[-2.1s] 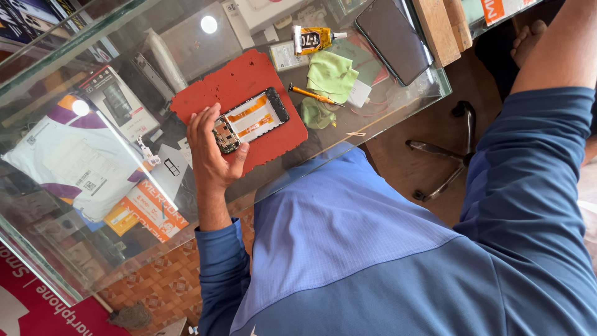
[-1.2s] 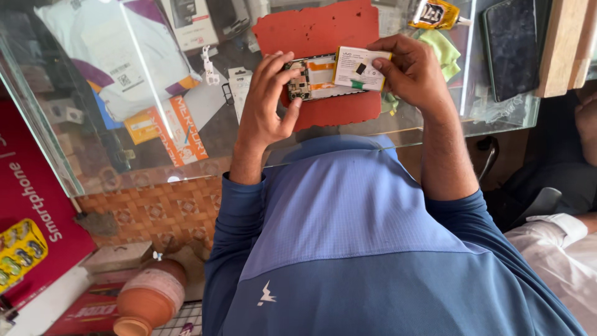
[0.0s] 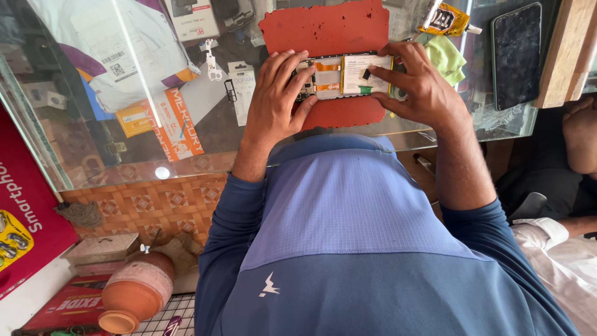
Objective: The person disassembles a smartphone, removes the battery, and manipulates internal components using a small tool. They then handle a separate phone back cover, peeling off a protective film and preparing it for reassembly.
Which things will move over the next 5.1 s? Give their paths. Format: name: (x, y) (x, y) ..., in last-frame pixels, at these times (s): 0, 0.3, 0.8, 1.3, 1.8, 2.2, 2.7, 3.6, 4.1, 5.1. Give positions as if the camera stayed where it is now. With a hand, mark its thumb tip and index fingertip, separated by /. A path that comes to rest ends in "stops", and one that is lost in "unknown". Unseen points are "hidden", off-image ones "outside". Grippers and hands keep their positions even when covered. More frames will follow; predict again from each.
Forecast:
white phone battery with yellow edges: (367, 75) (356, 75) (344, 74) (340, 76) (341, 77) (341, 76) (343, 82) (343, 77) (342, 74) (345, 86)
left hand: (318, 96)/(312, 69) (318, 98)/(312, 69) (318, 99)/(311, 68) (323, 90)/(311, 66) (324, 90)/(305, 63) (324, 89)/(305, 61) (326, 88)/(299, 59) (327, 91)/(318, 69) (327, 88)/(307, 56) (329, 89)/(306, 64)
right hand: (376, 98)/(370, 69) (367, 97)/(358, 71) (359, 93)/(346, 68) (353, 96)/(342, 73) (350, 80)/(350, 72) (349, 80)/(352, 74) (321, 61)/(325, 49) (350, 67)/(347, 39) (346, 66)/(350, 39) (318, 71)/(325, 48)

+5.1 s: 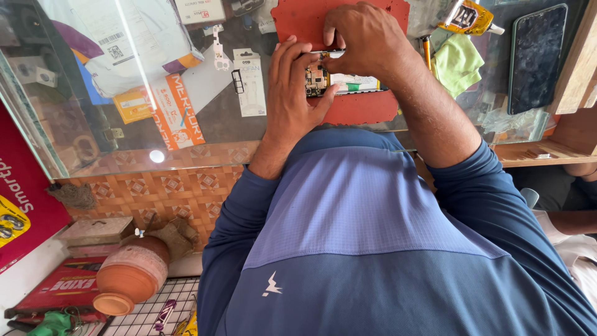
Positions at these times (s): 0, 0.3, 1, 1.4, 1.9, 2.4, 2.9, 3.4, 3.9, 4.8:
left hand: (338, 84)/(316, 56) (336, 87)/(318, 65) (336, 87)/(317, 70) (336, 87)/(318, 70) (338, 87)/(318, 69) (337, 87)/(318, 71) (339, 88)/(318, 73) (339, 89)/(319, 71) (339, 88)/(320, 71) (333, 102)/(317, 72)
right hand: (327, 64)/(335, 41) (334, 61)/(337, 42) (332, 66)/(336, 42) (333, 64)/(336, 43) (333, 64)/(334, 40) (327, 66)/(335, 41) (327, 65)/(336, 40) (332, 65)/(337, 42) (329, 69)/(338, 43) (352, 50)/(354, 32)

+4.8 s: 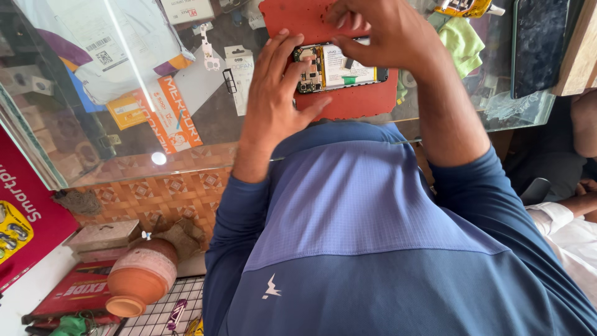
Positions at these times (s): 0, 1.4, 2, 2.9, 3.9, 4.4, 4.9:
opened smartphone with exposed circuit board: (340, 66) (337, 49) (344, 44) (339, 46) (341, 41) stops
left hand: (325, 95)/(306, 65) (316, 60)/(325, 43) (313, 58)/(323, 50) (313, 57)/(322, 51) (314, 51)/(328, 41) stops
right hand: (341, 40)/(343, 21) (348, 60)/(343, 56) (357, 41)/(352, 30) (352, 45)/(349, 40) (352, 44)/(347, 41) (352, 35)/(351, 34) (355, 34)/(354, 34)

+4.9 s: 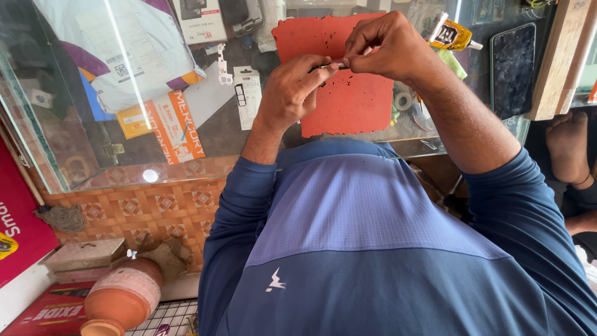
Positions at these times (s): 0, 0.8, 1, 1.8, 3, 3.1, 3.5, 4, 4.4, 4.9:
left hand: (317, 74)/(334, 67) (317, 72)/(332, 66) (316, 72)/(333, 65) (318, 72)/(334, 66) (319, 72)/(334, 65) (319, 71)/(333, 65) (321, 67)/(320, 55) stops

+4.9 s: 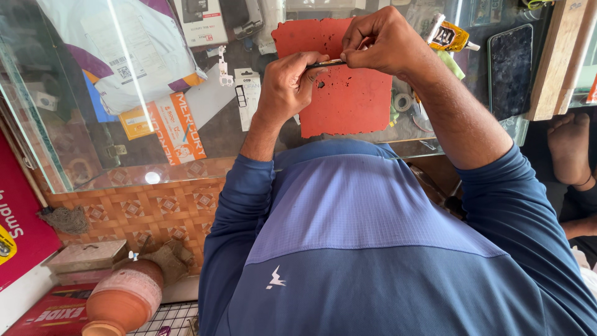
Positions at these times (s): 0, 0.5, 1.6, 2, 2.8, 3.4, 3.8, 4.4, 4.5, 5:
opened smartphone with exposed circuit board: (339, 63) (339, 62) (339, 62) (339, 62) (339, 61) (339, 61) (339, 61) (345, 61) (344, 63) (347, 77)
left hand: (324, 66)/(320, 58) (325, 66)/(320, 59) (324, 66)/(321, 60) (324, 66)/(321, 60) (325, 65)/(321, 59) (326, 65)/(322, 60) (324, 66)/(322, 59) (325, 66)/(321, 58) (325, 68)/(322, 60) (341, 111)/(330, 72)
right hand: (349, 58)/(351, 58) (349, 57)/(350, 58) (348, 57)/(349, 58) (349, 57)/(350, 58) (349, 56)/(351, 57) (348, 56)/(351, 57) (348, 56)/(351, 57) (349, 54)/(348, 54) (350, 61)/(348, 51) (361, 79)/(354, 70)

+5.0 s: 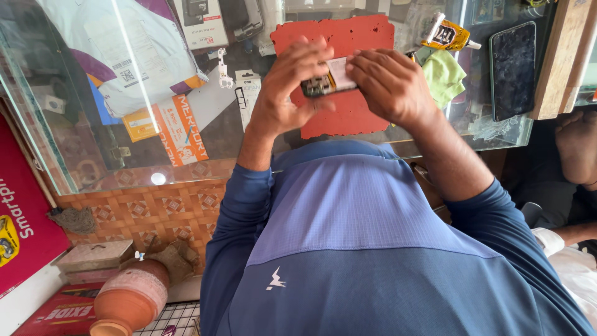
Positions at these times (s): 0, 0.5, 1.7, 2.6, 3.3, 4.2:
opened smartphone with exposed circuit board: (345, 75) (342, 124) (337, 152) (339, 158) (351, 164) (352, 164)
white phone battery with yellow edges: (344, 73) (344, 125) (341, 157) hidden hidden hidden
left hand: (340, 109)/(328, 70) (320, 184)/(312, 111) (311, 184)/(313, 128) (322, 164)/(316, 128) (354, 161)/(330, 138) (358, 156)/(331, 137)
right hand: (360, 77)/(353, 67) (367, 123)/(356, 117) (344, 161)/(354, 151) (352, 170)/(360, 160) (371, 176)/(370, 177) (370, 176)/(372, 174)

